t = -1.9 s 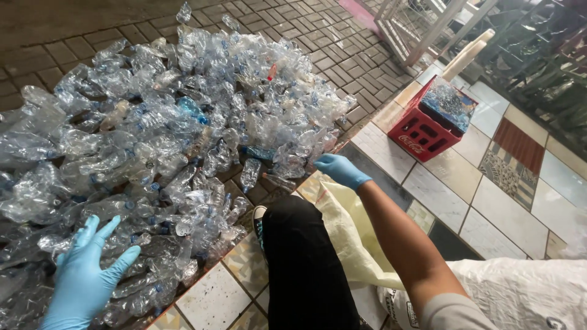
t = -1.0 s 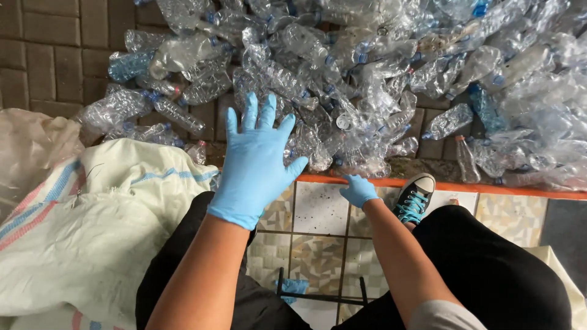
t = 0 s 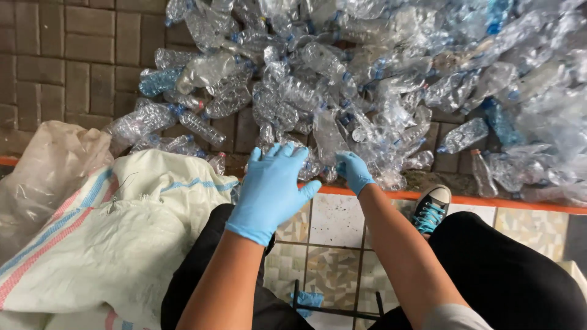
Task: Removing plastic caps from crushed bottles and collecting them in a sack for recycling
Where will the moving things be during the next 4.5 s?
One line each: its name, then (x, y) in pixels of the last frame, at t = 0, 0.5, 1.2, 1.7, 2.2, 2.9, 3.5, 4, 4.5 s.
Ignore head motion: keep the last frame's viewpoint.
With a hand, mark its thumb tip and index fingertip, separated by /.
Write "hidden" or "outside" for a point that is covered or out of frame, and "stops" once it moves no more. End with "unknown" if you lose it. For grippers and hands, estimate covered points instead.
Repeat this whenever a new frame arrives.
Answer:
tall clear crushed plastic bottle: (328, 138) (454, 213) outside (355, 296) (349, 285) outside outside outside outside
left hand: (321, 180)/(306, 151) (341, 189)/(329, 145) (389, 207)/(369, 168) (362, 199)/(327, 148) (306, 211)/(329, 154) (390, 226)/(440, 202) (340, 200)/(369, 156) (342, 172)/(340, 161) (360, 201)/(356, 177)
right hand: (337, 154)/(341, 155) (459, 130)/(468, 138) (451, 262)/(446, 241) (434, 280)/(433, 243) (437, 295)/(430, 240) (411, 264)/(417, 220) (396, 225)/(385, 219) (366, 224)/(367, 233) (343, 262)/(353, 236)

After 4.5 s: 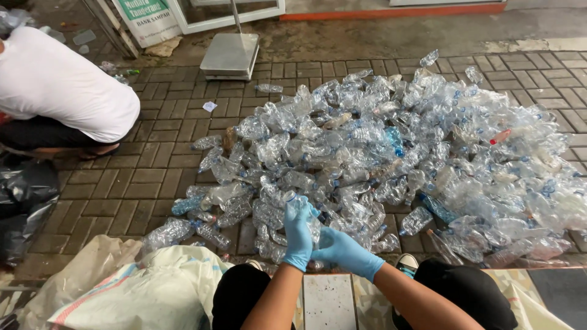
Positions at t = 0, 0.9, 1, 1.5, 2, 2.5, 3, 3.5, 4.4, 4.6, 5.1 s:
tall clear crushed plastic bottle: (307, 223) (306, 233) (311, 233) (316, 234) (311, 237) (322, 243) (316, 231) (316, 232) (321, 242) (337, 216) (515, 212)
left hand: (307, 204)/(305, 197) (300, 214)/(302, 206) (305, 213)/(308, 206) (307, 204)/(311, 212) (303, 204)/(305, 208) (320, 212)/(324, 212) (317, 202)/(322, 205) (314, 209)/(313, 215) (322, 220)/(319, 226) (318, 216)/(317, 214) (308, 229)/(310, 226)
right hand: (309, 255)/(314, 242) (316, 241)/(312, 229) (319, 244)/(309, 235) (314, 246)/(325, 248) (309, 262)/(303, 233) (325, 270)/(312, 257) (312, 252)/(323, 245) (328, 240)/(330, 241) (329, 253)/(334, 244) (341, 237)/(350, 226) (495, 251)/(525, 235)

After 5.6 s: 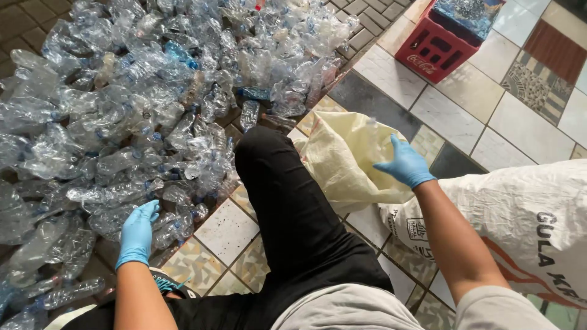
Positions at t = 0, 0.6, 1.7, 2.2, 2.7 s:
clear crushed bottle with blue neck: (117, 163) (117, 163) (117, 163) (112, 162) (98, 170)
left hand: (154, 203)/(155, 200) (139, 197)/(141, 190) (86, 236)/(74, 225) (117, 266)/(100, 246) (112, 207)/(83, 189)
right hand: (372, 161)/(388, 135) (342, 93)/(340, 81) (148, 162)/(156, 162) (138, 162)/(142, 159) (123, 164)/(126, 159)

